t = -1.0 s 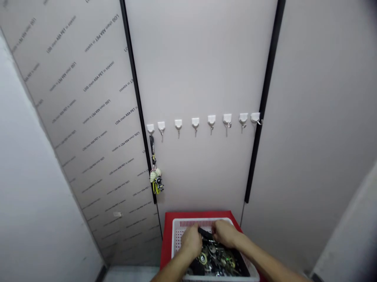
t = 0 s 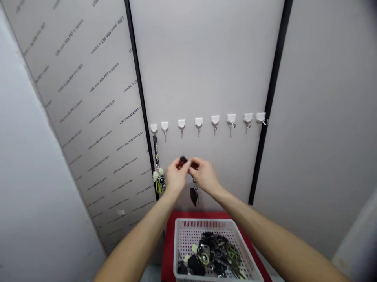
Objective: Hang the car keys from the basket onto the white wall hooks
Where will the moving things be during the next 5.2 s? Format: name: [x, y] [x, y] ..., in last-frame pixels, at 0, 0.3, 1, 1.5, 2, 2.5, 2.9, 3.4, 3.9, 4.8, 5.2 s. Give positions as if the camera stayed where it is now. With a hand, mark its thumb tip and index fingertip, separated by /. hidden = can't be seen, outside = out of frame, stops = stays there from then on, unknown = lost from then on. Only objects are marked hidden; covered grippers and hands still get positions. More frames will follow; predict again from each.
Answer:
black car remote with leather strap: [192, 185] [173, 173] [165, 161] [173, 164] [171, 167] stops
key bunch with oval black heads: hidden hidden hidden hidden hidden [199, 250] [192, 214] [194, 207] [186, 154] [183, 145] [183, 145]
left hand: [190, 163]/[189, 160] [169, 145]/[170, 143] [165, 132]/[163, 131] [163, 138]/[165, 135] [194, 247]/[196, 238] [194, 246]/[193, 243] [190, 211]/[187, 207] [191, 196]/[188, 193] [184, 139]/[183, 139] [197, 236]/[199, 227] [214, 266]/[215, 259]
right hand: [187, 166]/[186, 168] [170, 151]/[168, 153] [165, 136]/[161, 138] [166, 144]/[164, 149] [206, 255]/[200, 246] [218, 249]/[215, 252] [196, 226]/[188, 219] [192, 200]/[192, 200] [185, 142]/[185, 146] unknown

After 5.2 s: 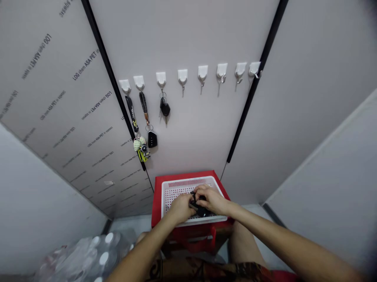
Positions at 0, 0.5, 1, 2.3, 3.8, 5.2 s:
bunch of small black-headed keys: [195, 203] [191, 179] [188, 171] [182, 94] [183, 101] [183, 101]
bunch of small black-headed keys: hidden hidden hidden hidden [190, 180] [201, 100]
left hand: [194, 209]/[196, 204] [189, 176]/[189, 173] [183, 163]/[183, 162] [178, 100]/[180, 87] [186, 172]/[189, 171] [193, 197]/[195, 187]
right hand: [198, 201]/[197, 201] [197, 176]/[199, 177] [192, 173]/[191, 174] [186, 82]/[185, 86] [190, 173]/[192, 177] [205, 189]/[198, 184]

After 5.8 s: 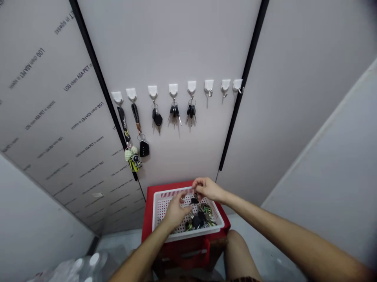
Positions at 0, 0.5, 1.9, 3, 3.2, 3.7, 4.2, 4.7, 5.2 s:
black-headed keys on a wide ring: [195, 198] [199, 184] [207, 110] stops
key bunch with brass ornament: [206, 213] [206, 213] [203, 210] [191, 194] [187, 185] [194, 179] [216, 149] [222, 110] [222, 115]
left hand: [191, 210]/[189, 198] [199, 181]/[200, 183] [193, 210]/[195, 201] [182, 176]/[184, 185] [187, 177]/[188, 186] [181, 167]/[184, 174] [203, 142]/[206, 151] [216, 106]/[220, 113] [206, 172]/[207, 174]
right hand: [196, 192]/[193, 191] [194, 175]/[194, 173] [205, 208]/[198, 203] [199, 185]/[199, 188] [194, 192]/[189, 187] [197, 174]/[195, 177] [221, 136]/[218, 136] [231, 91]/[230, 92] [227, 132]/[224, 123]

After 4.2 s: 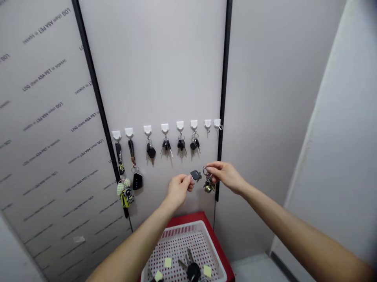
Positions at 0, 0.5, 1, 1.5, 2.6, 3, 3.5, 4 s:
key bunch with brass ornament: [205, 181] [208, 144] [209, 147] stops
long black-headed keys on a ring: [193, 270] [193, 270] [193, 270] [188, 265] [221, 135] [220, 139] stops
left hand: [191, 176]/[194, 185] [200, 142]/[204, 148] [197, 206]/[199, 209] [186, 271]/[188, 265] [199, 179]/[201, 176] [179, 182]/[180, 179] [151, 165]/[131, 138] [140, 169]/[122, 148]
right hand: [207, 169]/[204, 169] [212, 131]/[211, 132] [212, 164]/[210, 156] [197, 273]/[191, 269] [225, 129]/[225, 129] [224, 137]/[223, 137] [173, 166]/[179, 136] [166, 165]/[170, 141]

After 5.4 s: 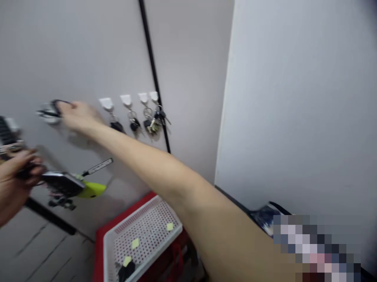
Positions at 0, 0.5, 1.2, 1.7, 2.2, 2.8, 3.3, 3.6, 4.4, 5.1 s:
neon green key fob with lanyard and charms: hidden hidden [128, 234] [128, 219] stops
black car remote with leather strap: hidden hidden [136, 243] [121, 248] hidden hidden hidden hidden hidden hidden
key bunch with oval black heads: hidden hidden [55, 117] [85, 188] hidden hidden hidden hidden hidden hidden
bunch of small black-headed keys: [95, 135] [95, 135] [95, 135] [95, 135] [97, 132] [78, 120] [88, 123] [137, 206] hidden hidden
bunch of small black-headed keys: [117, 126] [117, 126] [117, 126] [117, 126] [118, 127] [118, 108] [102, 117] [144, 203] hidden hidden
black-headed keys on a wide ring: [134, 124] [134, 124] [134, 124] [134, 124] [134, 124] [134, 124] [134, 124] [134, 124] [133, 120] [131, 104]
long black-headed keys on a ring: [161, 116] [161, 116] [161, 116] [161, 116] [161, 116] [161, 116] [161, 116] [161, 116] [157, 117] [153, 160]

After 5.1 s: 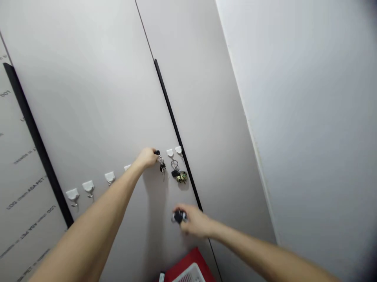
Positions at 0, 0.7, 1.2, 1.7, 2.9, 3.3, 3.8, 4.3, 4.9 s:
neon green key fob with lanyard and charms: [161, 277] outside outside outside outside outside outside outside [140, 281]
black-headed keys on a wide ring: [160, 161] outside hidden hidden hidden hidden hidden hidden hidden
key bunch with brass ornament: [179, 175] [177, 175] [159, 198] hidden outside stops
left hand: [159, 158]/[160, 158] outside/[171, 279] outside outside [109, 253]/outside [138, 267]/outside outside [109, 263]/[115, 262] outside
right hand: [184, 227]/[173, 217] [179, 166]/[177, 166] [161, 182]/[158, 181] unknown

